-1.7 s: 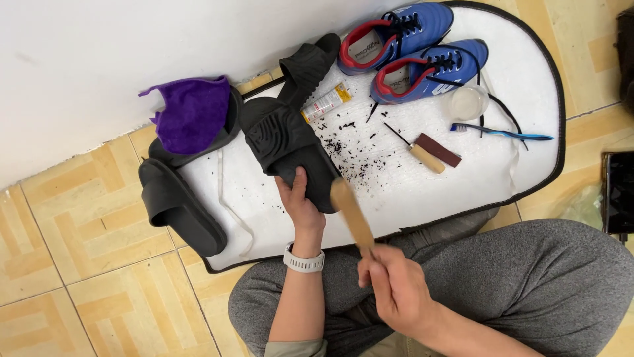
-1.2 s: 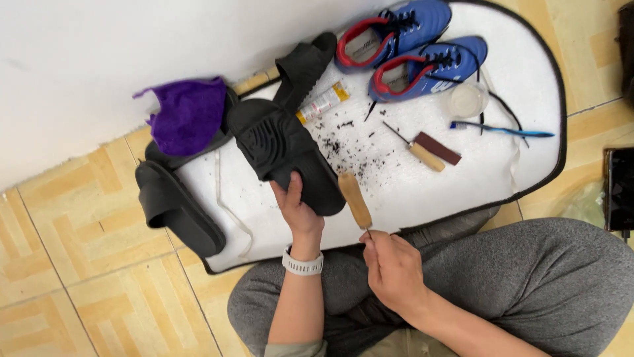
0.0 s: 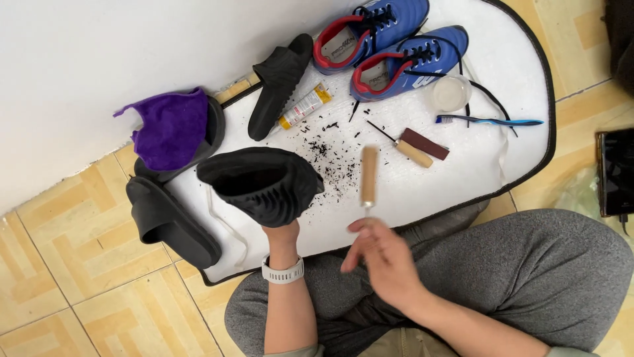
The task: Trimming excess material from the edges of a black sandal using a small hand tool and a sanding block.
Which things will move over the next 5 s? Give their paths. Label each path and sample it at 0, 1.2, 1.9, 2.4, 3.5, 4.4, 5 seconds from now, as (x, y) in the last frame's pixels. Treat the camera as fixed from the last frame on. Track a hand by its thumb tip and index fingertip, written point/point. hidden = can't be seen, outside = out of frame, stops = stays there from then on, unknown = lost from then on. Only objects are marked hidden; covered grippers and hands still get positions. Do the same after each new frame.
black slide sandal: (261, 184) (284, 166) (340, 155) (342, 155) (344, 154) (343, 154) (346, 164)
awl with tan wooden handle: (369, 181) (346, 193) (334, 197) (329, 193) (329, 189) (336, 191) (338, 185)
left hand: (296, 190)/(272, 173) (305, 182)/(287, 168) (312, 187)/(269, 162) (310, 188)/(265, 160) (306, 190)/(257, 161) (304, 189)/(259, 163) (314, 189)/(262, 173)
right hand: (361, 237)/(348, 234) (338, 241)/(325, 248) (358, 246)/(348, 239) (362, 233)/(351, 226) (358, 233)/(346, 229) (365, 235)/(352, 232) (360, 230)/(356, 237)

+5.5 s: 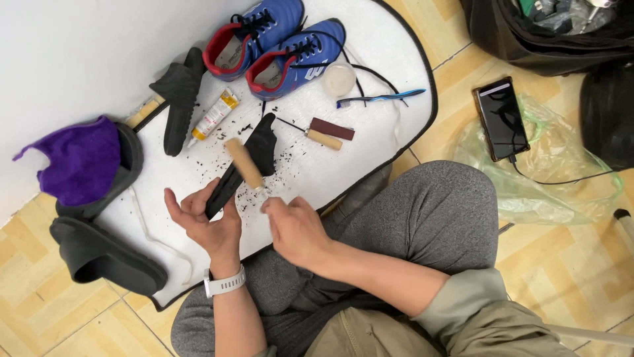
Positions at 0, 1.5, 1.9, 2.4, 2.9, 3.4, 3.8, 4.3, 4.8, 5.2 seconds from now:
black slide sandal: (248, 161) (247, 165) (248, 163) (233, 166) (194, 159) (171, 159) (169, 160) (177, 178) (175, 184) (180, 184)
awl with tan wooden handle: (247, 168) (249, 176) (237, 182) (236, 168) (304, 108) (296, 111) stops
thin carving tool with pale wooden handle: (310, 133) (310, 133) (310, 133) (310, 133) (310, 133) (303, 132) (279, 139) (243, 215) (247, 232) (245, 233)
left hand: (225, 189)/(164, 189) (231, 191)/(173, 194) (232, 191)/(170, 197) (218, 193)/(163, 197) (186, 197)/(179, 192) (200, 190)/(202, 180) (189, 188)/(190, 178) (187, 193)/(202, 177) (190, 191)/(201, 177) (198, 193)/(207, 178)
right hand: (274, 216)/(263, 213) (275, 216)/(271, 218) (275, 221)/(268, 219) (289, 204)/(278, 198) (346, 123)/(346, 122) (311, 133)/(320, 128) (281, 140)/(288, 146) (238, 217)/(235, 208) (245, 235)/(253, 233) (238, 233)/(248, 237)

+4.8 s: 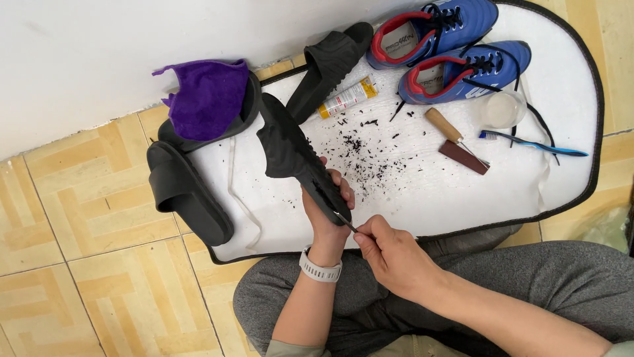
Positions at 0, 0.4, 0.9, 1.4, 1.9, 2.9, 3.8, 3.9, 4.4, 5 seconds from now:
black slide sandal: (299, 159) (305, 160) (301, 163) (303, 165) (298, 163) (309, 161) (309, 160) (315, 162) (319, 168) (320, 167)
thin carving tool with pale wooden handle: (365, 239) (366, 240) (366, 241) (367, 241) (372, 229) (373, 220) (372, 221) (372, 219) (374, 231) (374, 228)
left hand: (311, 171)/(325, 160) (318, 176)/(332, 164) (315, 175)/(327, 165) (315, 176)/(327, 168) (304, 178)/(318, 185) (313, 179)/(324, 187) (309, 175)/(325, 185) (317, 173)/(329, 190) (331, 177)/(344, 172) (327, 179)/(344, 175)
right hand: (359, 240)/(366, 241) (356, 237)/(363, 245) (359, 239)/(366, 248) (361, 239)/(368, 248) (368, 229)/(377, 235) (387, 220)/(380, 230) (365, 223)/(378, 232) (369, 216)/(374, 231) (372, 237)/(380, 236) (369, 233)/(383, 240)

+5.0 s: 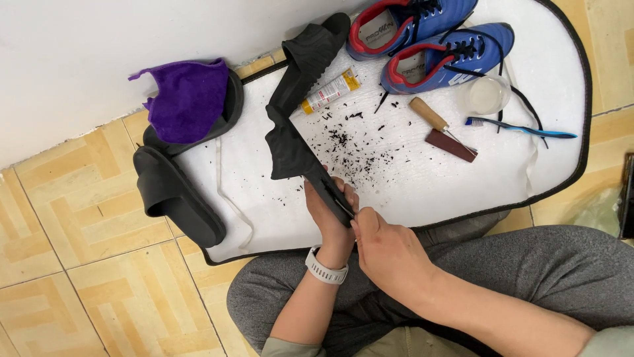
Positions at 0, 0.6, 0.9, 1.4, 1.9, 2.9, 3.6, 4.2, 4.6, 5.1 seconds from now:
black slide sandal: (303, 164) (299, 163) (304, 162) (305, 161) (308, 160) (297, 160) (294, 159) (283, 159) (290, 160) (292, 157)
thin carving tool with pale wooden handle: (359, 223) (361, 231) (359, 216) (361, 224) (359, 210) (361, 229) (360, 221) (362, 229) (357, 228) (360, 239)
left hand: (311, 175)/(328, 171) (304, 176)/(325, 184) (309, 175)/(323, 185) (306, 172)/(320, 185) (309, 173)/(324, 184) (309, 174)/(318, 164) (298, 173)/(314, 180) (286, 170)/(306, 180) (292, 174)/(313, 183) (298, 170)/(313, 163)
right hand: (354, 228)/(369, 234) (355, 231)/(368, 236) (355, 212)/(365, 224) (356, 222)/(367, 231) (355, 212)/(364, 220) (352, 216)/(354, 228) (353, 214)/(357, 222) (352, 234)/(357, 222) (347, 228)/(358, 222) (352, 217)/(343, 228)

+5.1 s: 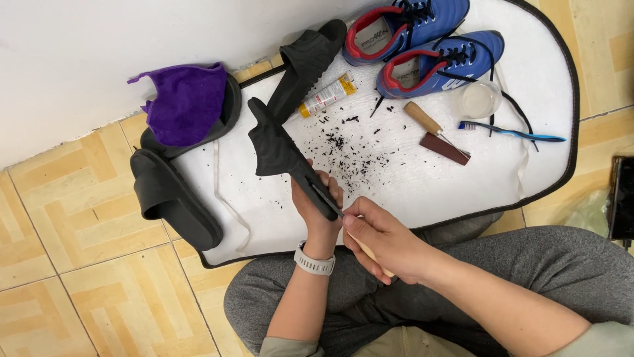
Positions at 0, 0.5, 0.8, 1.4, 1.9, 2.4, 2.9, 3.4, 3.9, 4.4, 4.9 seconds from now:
black slide sandal: (289, 159) (287, 158) (284, 157) (295, 159) (294, 158) (280, 159) (290, 161) (292, 159) (290, 154) (312, 143) (327, 147)
thin carving tool with pale wooden handle: (357, 238) (350, 227) (345, 231) (344, 224) (350, 220) (345, 230) (346, 227) (349, 223) (361, 211) (372, 203) (410, 197)
left hand: (295, 171)/(310, 164) (293, 171)/(310, 161) (295, 170)/(308, 161) (305, 174)/(318, 165) (298, 174)/(315, 170) (293, 172)/(306, 164) (303, 175)/(315, 164) (298, 176)/(313, 164) (290, 173)/(302, 177) (312, 164)/(319, 172) (319, 161)/(328, 171)
right hand: (349, 216)/(339, 227) (346, 227)/(347, 235) (343, 230)/(347, 240) (339, 227)/(343, 229) (344, 221)/(345, 219) (343, 230)/(347, 238) (342, 228)/(350, 236) (342, 221)/(344, 220) (350, 209)/(352, 199) (362, 202)/(353, 182) (394, 194)/(387, 193)

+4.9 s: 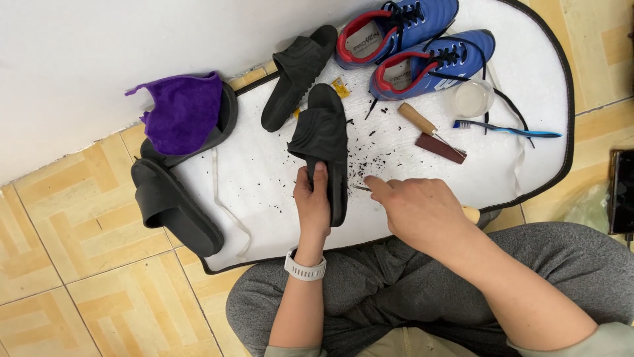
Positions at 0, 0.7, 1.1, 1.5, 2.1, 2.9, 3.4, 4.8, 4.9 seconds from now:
black slide sandal: (323, 152) (323, 156) (322, 155) (316, 155) (313, 154) (326, 157) (323, 156) (276, 173) (273, 177)
thin carving tool with pale wooden handle: (404, 198) (398, 192) (395, 202) (391, 208) (397, 212) (399, 200) (395, 210) (353, 243) (352, 244)
left hand: (315, 165)/(324, 175) (316, 164)/(325, 178) (313, 166)/(317, 179) (311, 165)/(313, 177) (306, 163)/(316, 178) (317, 164)/(323, 179) (315, 166)/(321, 180) (290, 185)/(302, 176) (290, 187)/(300, 177)
right hand: (389, 196)/(382, 195) (378, 188)/(374, 196) (372, 199)/(364, 195) (367, 207)/(362, 201) (383, 209)/(369, 212) (386, 201)/(372, 198) (378, 211)/(368, 207) (347, 244)/(355, 241) (345, 244)/(353, 242)

